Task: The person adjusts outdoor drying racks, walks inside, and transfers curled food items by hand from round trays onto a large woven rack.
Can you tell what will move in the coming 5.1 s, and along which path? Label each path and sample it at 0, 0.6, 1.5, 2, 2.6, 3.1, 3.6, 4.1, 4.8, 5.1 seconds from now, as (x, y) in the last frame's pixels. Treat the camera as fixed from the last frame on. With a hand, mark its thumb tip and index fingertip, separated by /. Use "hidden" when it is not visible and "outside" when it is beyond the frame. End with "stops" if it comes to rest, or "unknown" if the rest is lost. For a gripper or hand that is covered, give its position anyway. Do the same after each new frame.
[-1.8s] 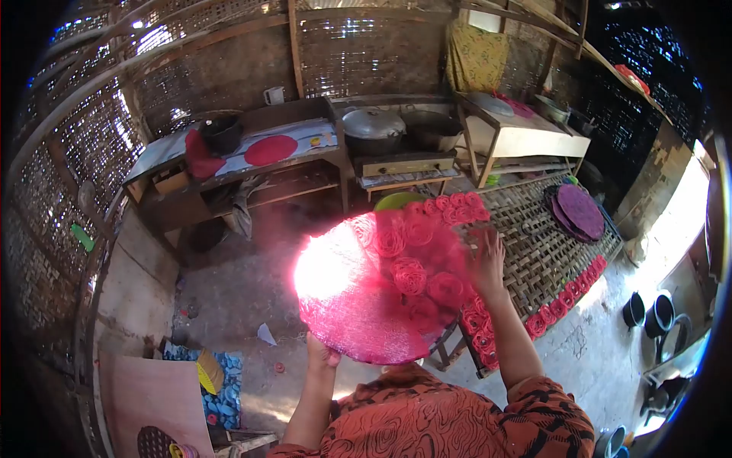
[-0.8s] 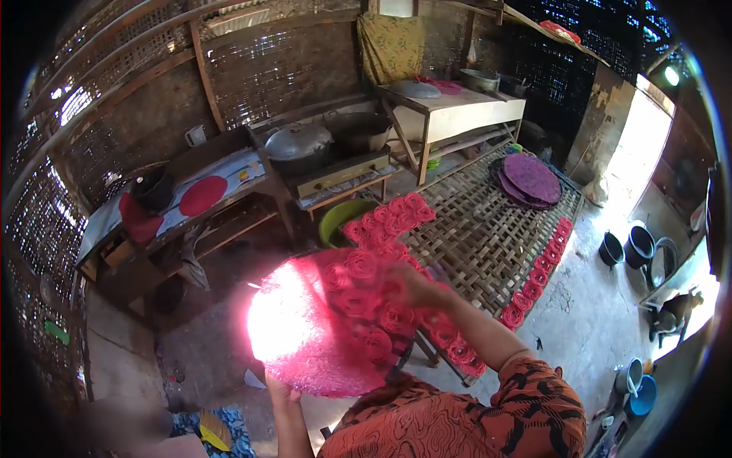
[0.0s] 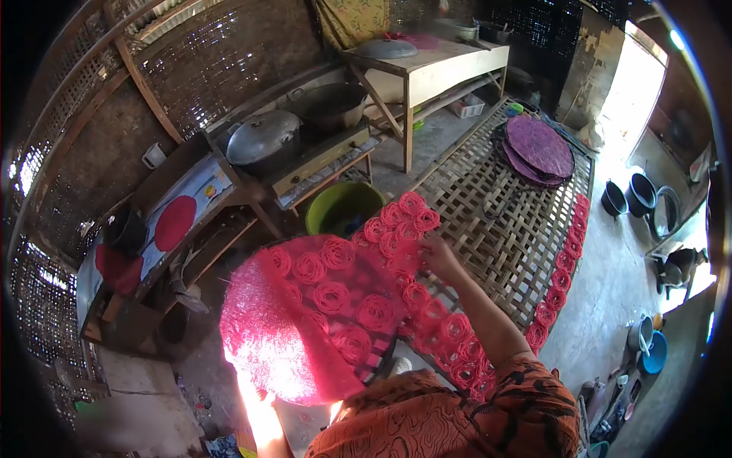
round woven tray: (315, 318) (340, 308) (280, 290) (322, 282) (303, 266) (383, 289) (339, 262) (407, 306) (282, 251) (304, 260)
pink mesh cover sheet: (274, 338) (298, 316) (239, 289) (280, 281) (264, 277) (343, 287) (299, 266) (372, 297) (245, 267) (266, 271)
pink mesh tray liner: (349, 286) (379, 307) (319, 274) (362, 266) (344, 248) (423, 293) (376, 255) (440, 318) (310, 233) (329, 241)
pink curled cracker: (337, 253) (386, 258) (424, 279) hidden hidden hidden hidden hidden hidden hidden
pink curled cracker: (375, 313) (407, 330) (332, 311) (374, 308) (448, 294) hidden hidden hidden hidden hidden
pink curled cracker: (332, 298) (368, 297) (301, 279) (351, 272) (320, 246) (416, 284) (476, 299) hidden hidden hidden
pink curled cracker: (309, 268) (357, 260) (292, 246) (345, 237) (306, 215) (415, 247) (354, 216) (438, 270) (440, 250) hidden
pink curled cracker: (350, 343) (368, 347) (299, 324) (348, 322) (329, 293) (404, 333) (362, 294) (417, 350) (308, 275) (333, 286)
left hand: (250, 350)/(256, 336) (261, 318)/(270, 307) (217, 292)/(229, 285) (253, 286)/(266, 284) (240, 302)/(242, 281) (310, 287)/(320, 279) (272, 272)/(282, 267) (331, 290)/(345, 286) (226, 278)/(237, 273) (243, 282)/(255, 277)
right hand: (421, 256)/(415, 244) (389, 258)/(379, 244) (437, 272)/(435, 263) (377, 302)/(372, 290) (461, 291)/(457, 281) (424, 279)/(427, 265) (480, 297)/(478, 288) (454, 275)/(448, 254) (442, 246)/(443, 244) (407, 250)/(401, 237)

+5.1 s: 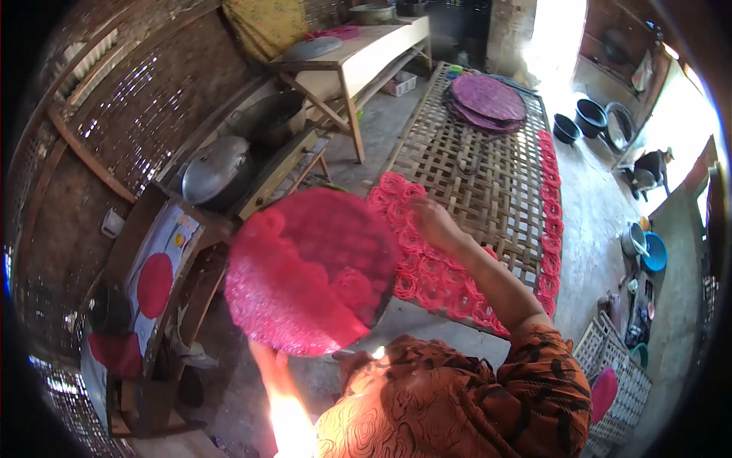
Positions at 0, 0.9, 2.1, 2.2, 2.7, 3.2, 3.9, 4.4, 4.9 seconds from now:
round woven tray: (312, 271) (303, 246) (333, 206) (340, 208) (341, 240) (383, 238) (407, 262) (342, 265) (304, 261)
pink mesh cover sheet: (280, 295) (277, 272) (294, 224) (304, 172) (459, 130) (483, 121) stops
pink mesh tray liner: (332, 243) (323, 216) (357, 180) (348, 223) (361, 232) (399, 240) (408, 260) (342, 265) (304, 261)
pink curled cracker: (351, 286) (356, 262) hidden hidden hidden hidden hidden hidden hidden
pink curled cracker: hidden hidden hidden hidden hidden hidden (355, 210) (447, 170) (459, 185)
pink curled cracker: hidden hidden hidden hidden hidden (387, 242) (409, 267) (331, 277) (294, 275)
pink curled cracker: hidden hidden hidden hidden hidden hidden (394, 232) (303, 210) (255, 215)
pink curled cracker: hidden hidden hidden (371, 254) (357, 290) (400, 291) (415, 318) (350, 325) (321, 320)
pink curled cracker: hidden hidden hidden hidden hidden hidden (376, 295) (304, 314) (275, 317)
pink curled cracker: hidden hidden hidden hidden hidden hidden (359, 246) (279, 273) (243, 280)
left hand: (257, 317)/(267, 308) (251, 293)/(257, 284) (281, 251)/(286, 240) (285, 246)/(292, 235) (275, 279)/(282, 267) (311, 259)/(325, 247) (340, 275)/(349, 269) (273, 300)/(282, 295) (241, 309)/(250, 301)
right hand: (413, 224)/(402, 213) (377, 246)/(374, 234) (343, 248)/(340, 237) (356, 171)/(355, 172) (504, 115)/(504, 117) (336, 177)/(349, 187) (359, 208)/(363, 198) (451, 160)/(446, 152) (465, 177)/(462, 172)

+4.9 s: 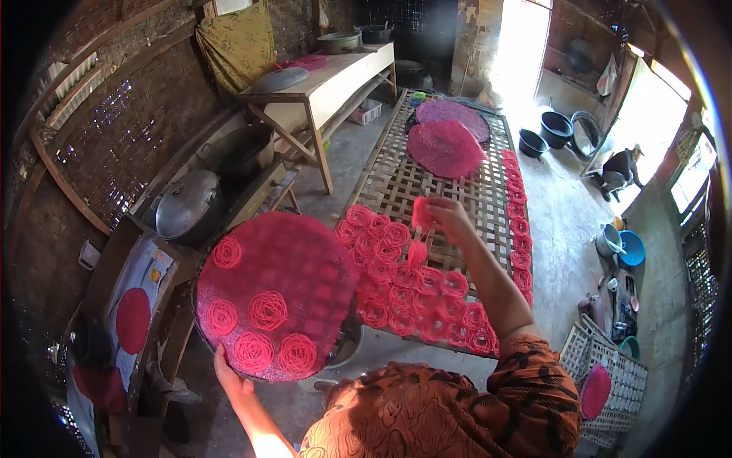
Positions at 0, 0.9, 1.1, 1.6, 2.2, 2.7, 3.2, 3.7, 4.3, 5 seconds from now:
round woven tray: (277, 297) (332, 294) (355, 286) (316, 285) (386, 296) (352, 288) (347, 248) (346, 239) (385, 245) (331, 249)
pink mesh tray liner: (277, 297) (332, 294) (355, 286) (316, 285) (386, 296) (352, 288) (347, 248) (346, 239) (385, 245) (333, 250)
pink curled cracker: (268, 310) (326, 304) (354, 295) (427, 242) hidden hidden hidden hidden hidden hidden
pink curled cracker: (226, 253) (295, 239) (328, 228) (277, 233) (374, 233) (451, 219) hidden hidden hidden hidden
pink curled cracker: (297, 353) (345, 350) (368, 344) (330, 341) (381, 356) (351, 345) (370, 295) (445, 247) hidden hidden
pink curled cracker: (253, 352) (299, 340) (324, 328) (285, 332) (343, 331) (310, 324) (326, 289) (328, 280) (366, 284) (467, 232)
pink curled cracker: (220, 317) (273, 299) (302, 285) (257, 292) (332, 284) (291, 280) (296, 253) (295, 245) (336, 245) (277, 259)
left hand: (220, 345)/(227, 337) (265, 325)/(270, 320) (290, 312)/(295, 306) (252, 318)/(257, 315) (313, 307)/(318, 302) (279, 303)/(288, 299) (289, 279)/(292, 274) (292, 270)/(297, 262) (325, 272)/(329, 266) (272, 286)/(280, 278)
right hand: (428, 206)/(425, 201) (396, 244)/(394, 232) (361, 293)/(358, 281) (433, 243)/(430, 228) (413, 241)/(401, 228) (452, 218)/(451, 213) (428, 245)/(419, 233) (454, 248)/(455, 246) (432, 265)/(425, 251) (468, 226)/(467, 218)

